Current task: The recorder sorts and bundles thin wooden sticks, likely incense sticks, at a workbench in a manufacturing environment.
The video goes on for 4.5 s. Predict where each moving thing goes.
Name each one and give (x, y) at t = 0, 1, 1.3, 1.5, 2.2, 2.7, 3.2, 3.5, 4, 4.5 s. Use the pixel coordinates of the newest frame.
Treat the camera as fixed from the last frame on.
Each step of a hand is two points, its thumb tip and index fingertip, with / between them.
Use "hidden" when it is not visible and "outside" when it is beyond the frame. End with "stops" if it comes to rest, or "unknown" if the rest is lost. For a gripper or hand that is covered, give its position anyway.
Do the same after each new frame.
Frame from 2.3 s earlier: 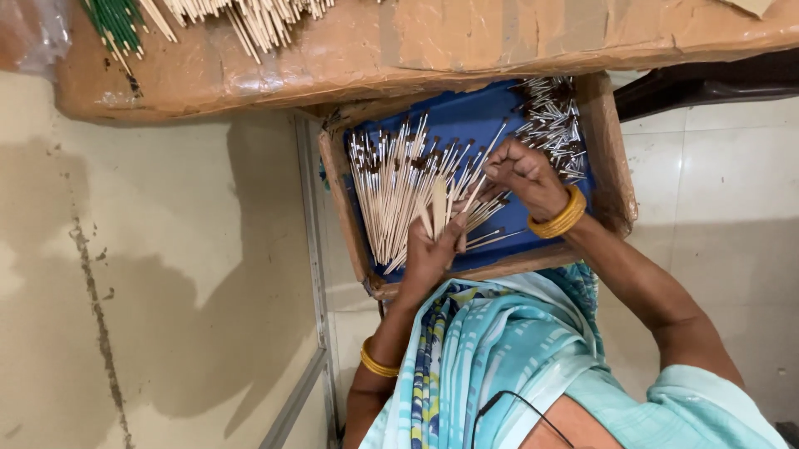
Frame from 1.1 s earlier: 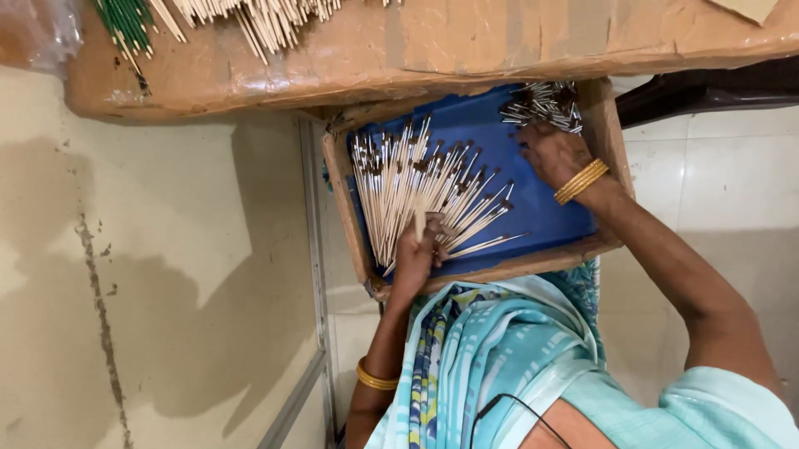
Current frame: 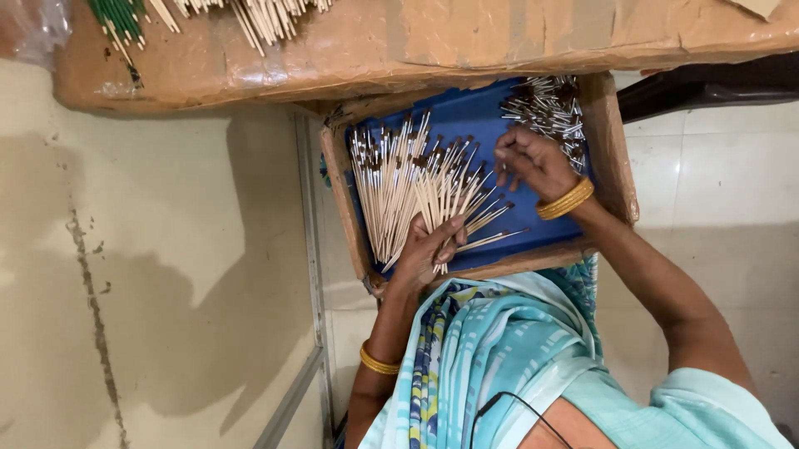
small handful of wooden brush handles: (441, 215) (438, 195) (414, 214) (420, 206) (448, 198) (471, 206) (422, 220) (429, 215) (445, 209) (457, 207)
left hand: (457, 218)/(460, 217) (430, 217)/(429, 184) (424, 222)/(431, 216) (426, 216)/(436, 205) (465, 204)/(477, 191) (468, 216)/(470, 194) (429, 225)/(438, 219) (440, 224)/(441, 210) (462, 218)/(472, 205) (447, 225)/(447, 205)
right hand: (500, 155)/(498, 155) (469, 149)/(476, 147) (514, 121)/(514, 117) (512, 112)/(516, 110) (508, 149)/(505, 152) (493, 166)/(492, 171) (529, 165)/(506, 148) (516, 172)/(510, 164) (509, 162)/(506, 167) (493, 175)/(493, 175)

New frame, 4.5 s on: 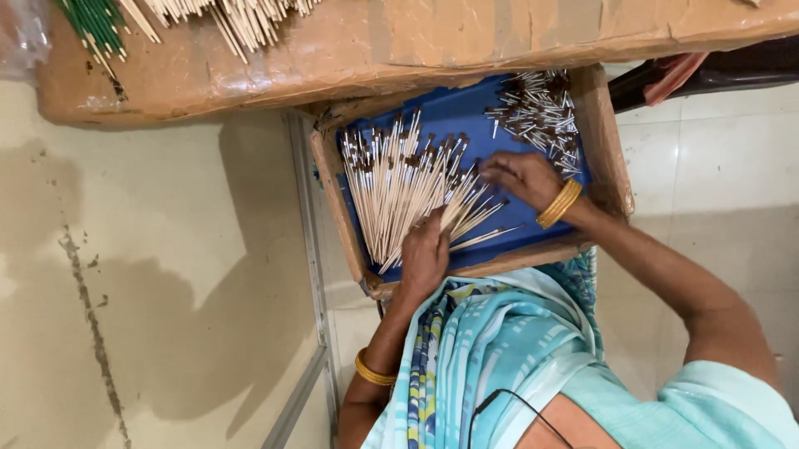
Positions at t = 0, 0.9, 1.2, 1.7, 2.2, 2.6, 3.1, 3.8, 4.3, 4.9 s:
small handful of wooden brush handles: (454, 207) (440, 211) (458, 211) (423, 210) (440, 206) (440, 207) (454, 202) (434, 209) (447, 210) (421, 209)
left hand: (445, 226)/(444, 205) (454, 222)/(467, 208) (457, 228)/(457, 212) (430, 224)/(439, 216) (455, 214)/(466, 198) (456, 216)/(467, 206) (446, 219)/(447, 197) (442, 217)/(454, 203) (456, 224)/(460, 207) (428, 222)/(439, 211)
right hand: (491, 174)/(491, 174) (492, 169)/(493, 169) (482, 176)/(483, 181) (500, 119)/(503, 115) (494, 158)/(492, 159) (499, 157)/(498, 162) (476, 163)/(478, 170) (478, 155)/(476, 158) (475, 175)/(477, 178) (505, 115)/(509, 117)

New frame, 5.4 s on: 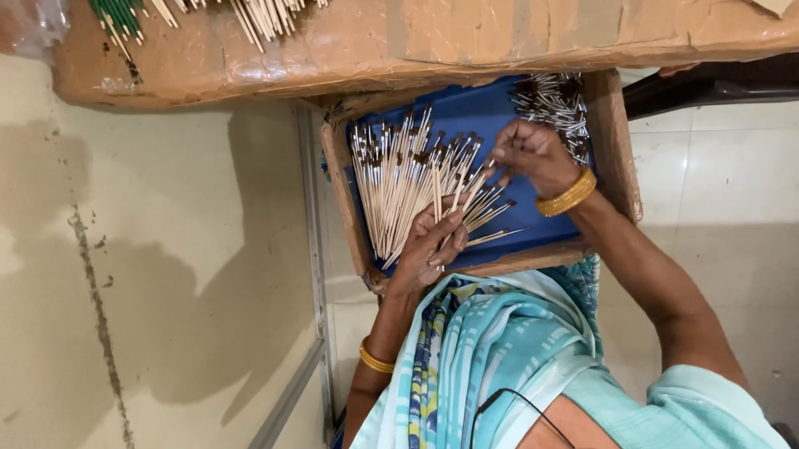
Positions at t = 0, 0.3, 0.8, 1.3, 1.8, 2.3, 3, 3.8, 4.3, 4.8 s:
small handful of wooden brush handles: (446, 203) (451, 204) (440, 212) (444, 207) (465, 206) (464, 207) (440, 204) (467, 208) (446, 207) (444, 208)
left hand: (454, 214)/(469, 197) (460, 219)/(472, 207) (436, 222)/(443, 211) (450, 219)/(455, 202) (463, 218)/(482, 214) (464, 225)/(471, 215) (438, 223)/(438, 202) (456, 223)/(464, 217) (438, 222)/(438, 205) (442, 222)/(442, 199)
right hand: (499, 151)/(500, 150) (499, 166)/(502, 167) (503, 162)/(501, 162) (500, 148)/(506, 142) (504, 160)/(502, 164) (489, 180)/(490, 187) (503, 117)/(509, 111) (496, 180)/(492, 184) (518, 126)/(512, 125) (518, 126)/(524, 124)

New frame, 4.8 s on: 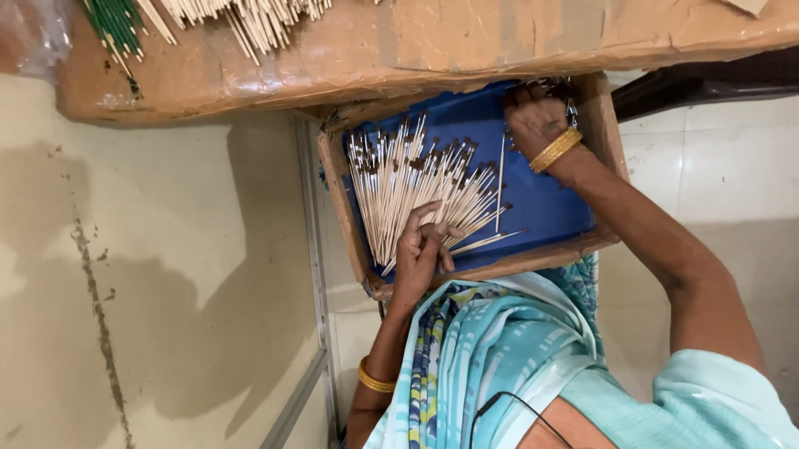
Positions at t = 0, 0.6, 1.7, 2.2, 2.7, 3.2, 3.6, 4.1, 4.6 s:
small handful of wooden brush handles: (442, 212) (474, 207) (478, 205) (465, 201) hidden hidden hidden hidden hidden
left hand: (441, 225)/(440, 203) (453, 225)/(468, 215) (456, 225)/(470, 218) (457, 223)/(461, 208) (382, 229)/(376, 211) (365, 228)/(344, 208) (372, 218)/(351, 198) (569, 242)/(557, 170) (633, 289)/(650, 234)
right hand: (515, 131)/(521, 129) (497, 159)/(493, 163) (502, 161)/(499, 164) (493, 167)/(486, 174) (501, 190)/(487, 181) (469, 183)/(455, 174) (487, 166)/(498, 161) (606, 169)/(609, 141) outside

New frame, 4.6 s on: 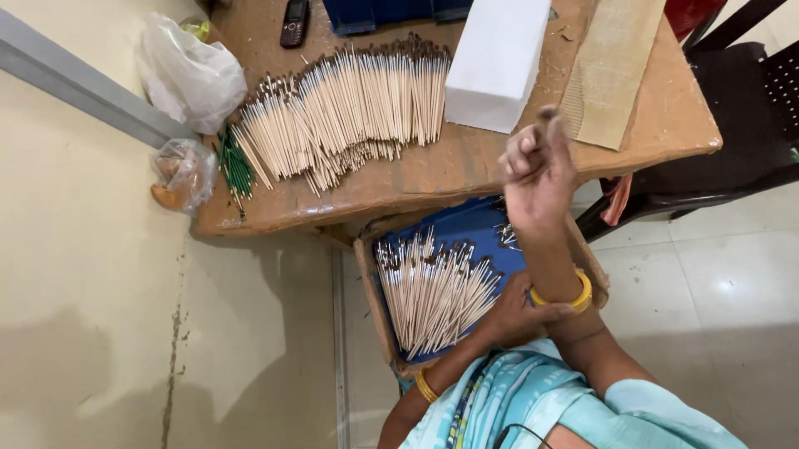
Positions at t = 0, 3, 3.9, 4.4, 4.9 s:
thick bundle of bare wooden sticks: hidden (488, 101) (444, 137) (445, 135) (449, 175)
left hand: (572, 318)/(579, 278) (373, 254)/(347, 230) (478, 151)/(461, 113) (486, 138)/(466, 99) (435, 165)/(434, 154)
right hand: (563, 125)/(544, 116) (470, 92)/(478, 84) (451, 177)/(442, 134) (444, 181)/(432, 147) (471, 213)/(466, 166)

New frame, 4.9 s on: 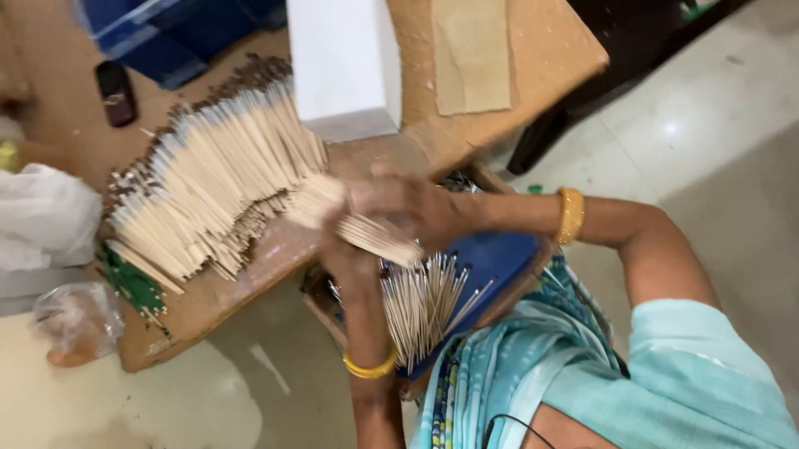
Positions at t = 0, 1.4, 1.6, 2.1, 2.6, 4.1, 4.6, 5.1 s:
long white box cover: (345, 65) (338, 28) (311, 35) (216, 100) (197, 127) (291, 33) outside outside
thick bundle of bare wooden sticks: (350, 220) (421, 126) (419, 123) (375, 42) (314, 29) hidden outside outside
left hand: (330, 210)/(328, 188) (384, 119)/(275, 114) (334, 121)/(239, 128) (276, 200)/(271, 175) (269, 222)/(261, 202) (325, 119)/(254, 116) (429, 82)/(367, 53) (502, 112)/(474, 64)
right hand: (390, 256)/(359, 219) (383, 126)/(404, 119) (384, 122)/(403, 116) (356, 22)/(372, 11) (282, 21)/(305, 14) unknown

